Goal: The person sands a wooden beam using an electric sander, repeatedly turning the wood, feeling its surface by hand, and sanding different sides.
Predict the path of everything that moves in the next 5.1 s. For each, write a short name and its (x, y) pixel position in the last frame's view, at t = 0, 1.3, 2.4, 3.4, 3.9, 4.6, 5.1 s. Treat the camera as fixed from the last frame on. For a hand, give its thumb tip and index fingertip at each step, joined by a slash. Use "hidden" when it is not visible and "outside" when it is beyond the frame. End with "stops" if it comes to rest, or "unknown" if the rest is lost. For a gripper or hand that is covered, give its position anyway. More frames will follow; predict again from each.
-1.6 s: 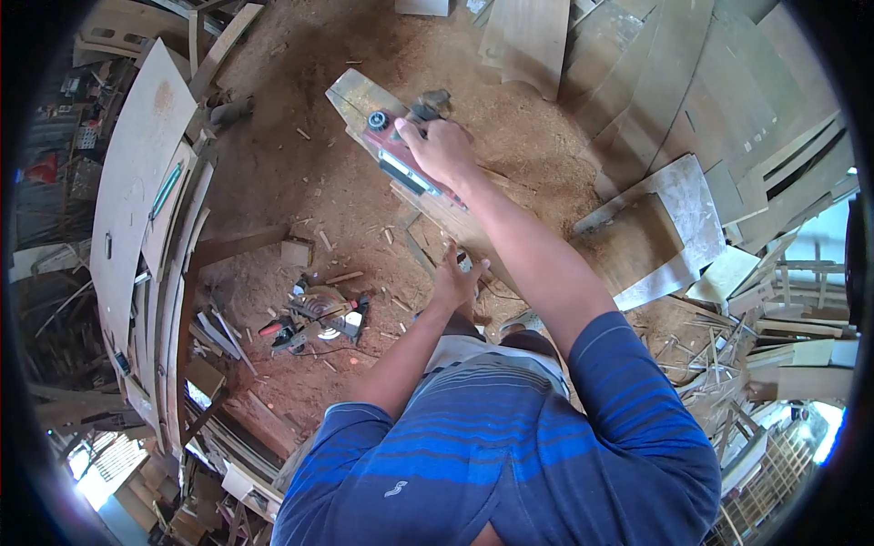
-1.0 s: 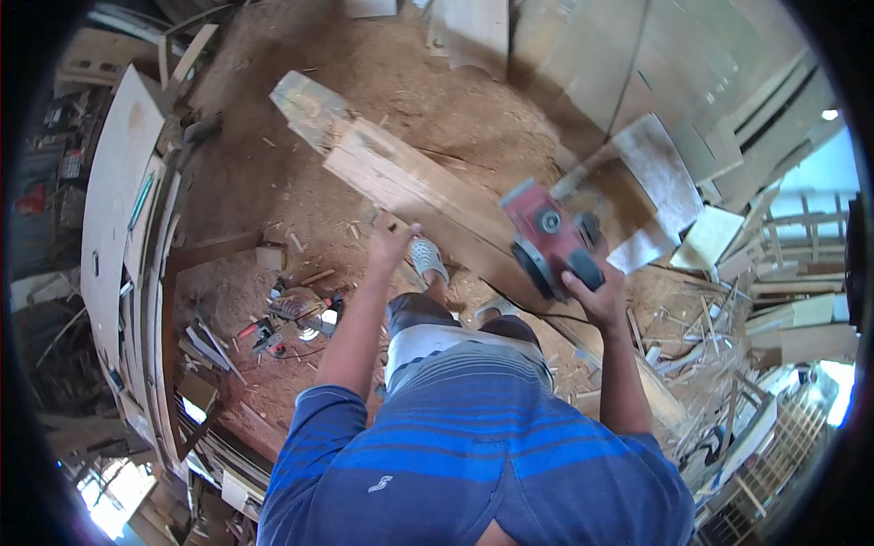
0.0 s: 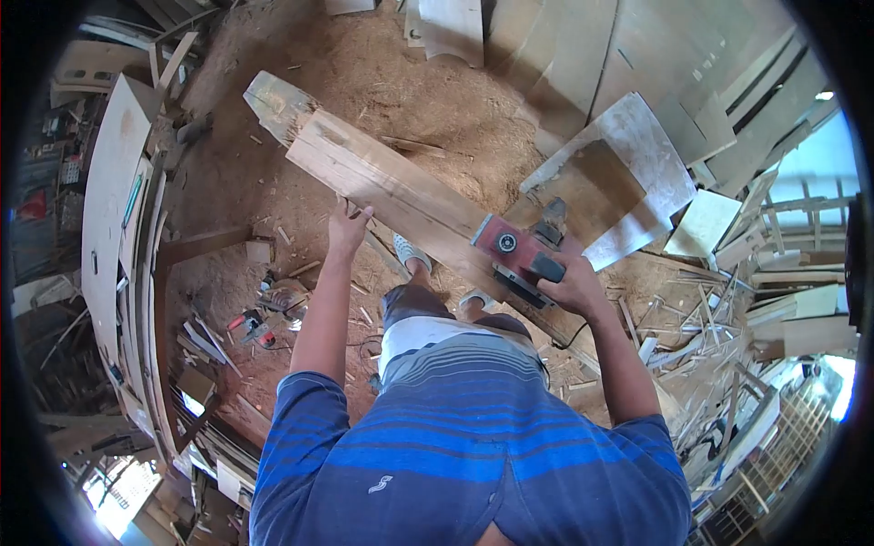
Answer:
red electric hand planer: (526, 258) (342, 131) (287, 104) (573, 248) (574, 292) (567, 296) (575, 307)
left hand: (372, 209)/(353, 190) (369, 210)/(344, 198) (371, 209)/(349, 198) (457, 229)/(449, 182) (440, 212)/(420, 166) unknown
right hand: (541, 284)/(543, 268) (346, 138)/(360, 131) (281, 103)/(300, 101) (585, 266)/(577, 271) (581, 306)/(582, 307) (574, 309)/(577, 303) (581, 320)/(585, 317)

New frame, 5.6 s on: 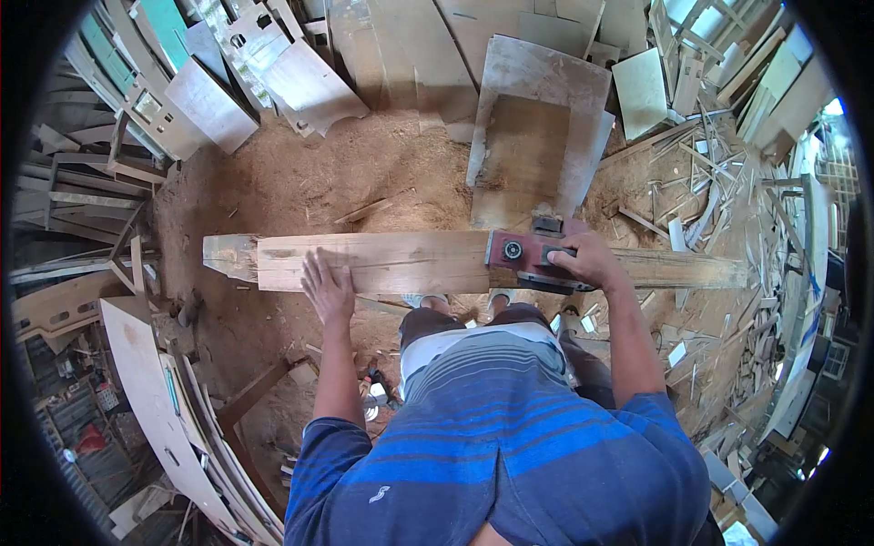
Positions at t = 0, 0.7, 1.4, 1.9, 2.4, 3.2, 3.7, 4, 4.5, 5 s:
red electric hand planer: (538, 255) (509, 248) (464, 246) (405, 243) (345, 245) (277, 251) (247, 254) (226, 252) (367, 231) (538, 265)
left hand: (346, 267)/(314, 253) (307, 284)/(303, 282) (309, 283)/(303, 284) (310, 282)/(302, 285) (309, 282)/(301, 285) (312, 283)/(301, 286) (313, 283)/(300, 287) (311, 283)/(299, 288) (323, 279)/(311, 287) (369, 277)/(378, 281)
right hand: (551, 260)/(557, 254) (521, 252)/(528, 243) (473, 249)/(481, 238) (408, 245)/(422, 236) (345, 248)/(355, 236) (272, 249)/(295, 243) (235, 254)/(264, 247) (213, 265)/(237, 251) (380, 248)/(393, 230) (558, 279)/(564, 264)

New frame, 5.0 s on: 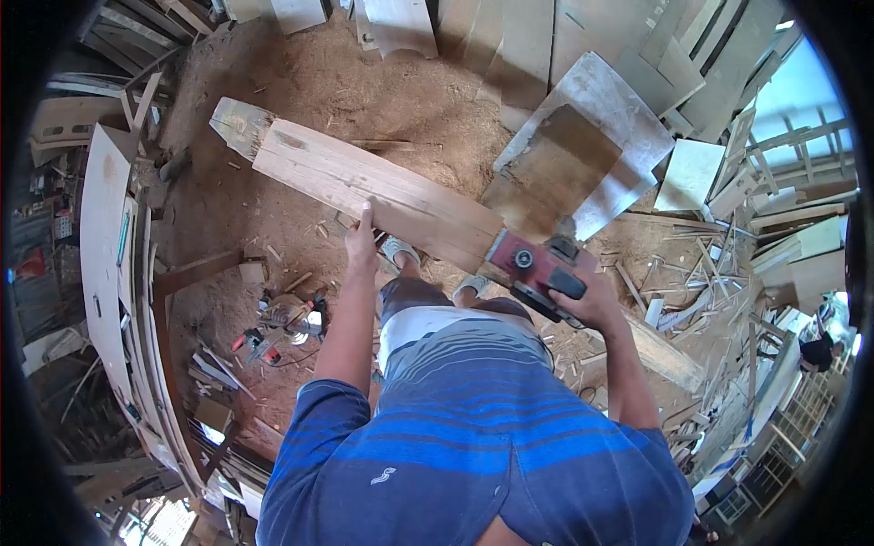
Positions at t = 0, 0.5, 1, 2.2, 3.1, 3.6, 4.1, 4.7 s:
red electric hand planer: (541, 273) (476, 242) (394, 204) (243, 144) (483, 236) (511, 285) (458, 258) (365, 220)
left hand: (366, 205)/(372, 213) (335, 215)/(369, 219) (331, 218)/(366, 217) (336, 209)/(369, 216) (384, 217)/(388, 222) (348, 215)/(382, 222) (328, 229)/(378, 226) (344, 233)/(380, 228)
right hand: (554, 296)/(564, 284) (488, 263)/(494, 245) (404, 221)/(414, 203) (241, 148)/(254, 139) (494, 261)/(510, 248) (518, 307)/(533, 292) (465, 279)/(481, 260) (368, 233)/(386, 218)

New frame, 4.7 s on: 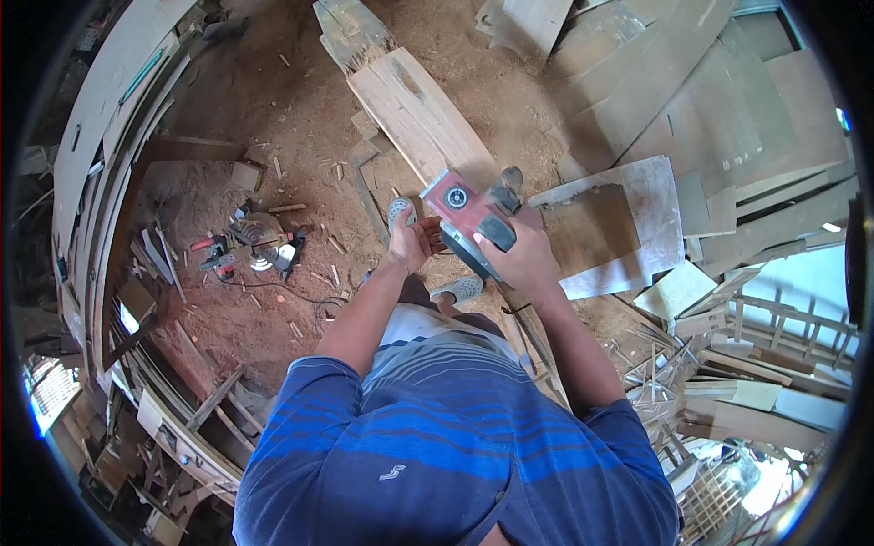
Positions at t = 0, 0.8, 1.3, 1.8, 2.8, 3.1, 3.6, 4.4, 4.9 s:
red electric hand planer: (478, 221) (376, 92) (342, 51) (394, 64) (586, 398) stops
short pale wooden beam: (448, 160) (448, 160) (448, 160) (448, 160) (423, 177) (426, 174) (400, 146) stops
left hand: (409, 205)/(446, 218) (420, 196)/(450, 219) (425, 195)/(446, 215) (415, 185)/(409, 173) (471, 267)/(469, 262) (479, 290)/(475, 273) (329, 322)/(402, 283) (328, 308)/(397, 278) (328, 307)/(394, 273)
right hand: (480, 238)/(496, 230) (370, 96)/(398, 98) (330, 49)/(355, 55) (425, 98)/(433, 92) (597, 394)/(595, 396) (600, 391)/(600, 392) stops

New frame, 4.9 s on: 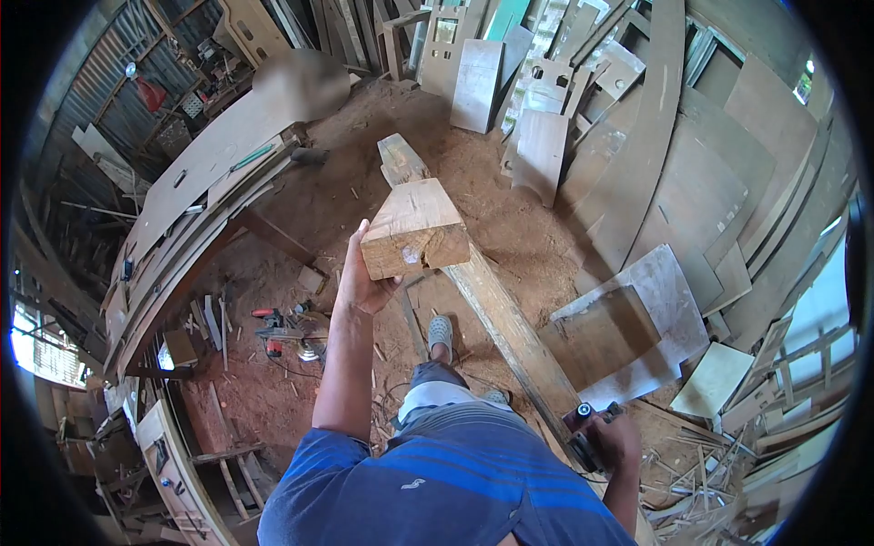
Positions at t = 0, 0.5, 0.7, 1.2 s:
short pale wooden beam: (417, 222) (429, 224) (439, 243) (459, 259)
left hand: (358, 220)/(393, 228) (373, 223)/(409, 231) (405, 252)/(434, 257) (461, 326)/(435, 313)

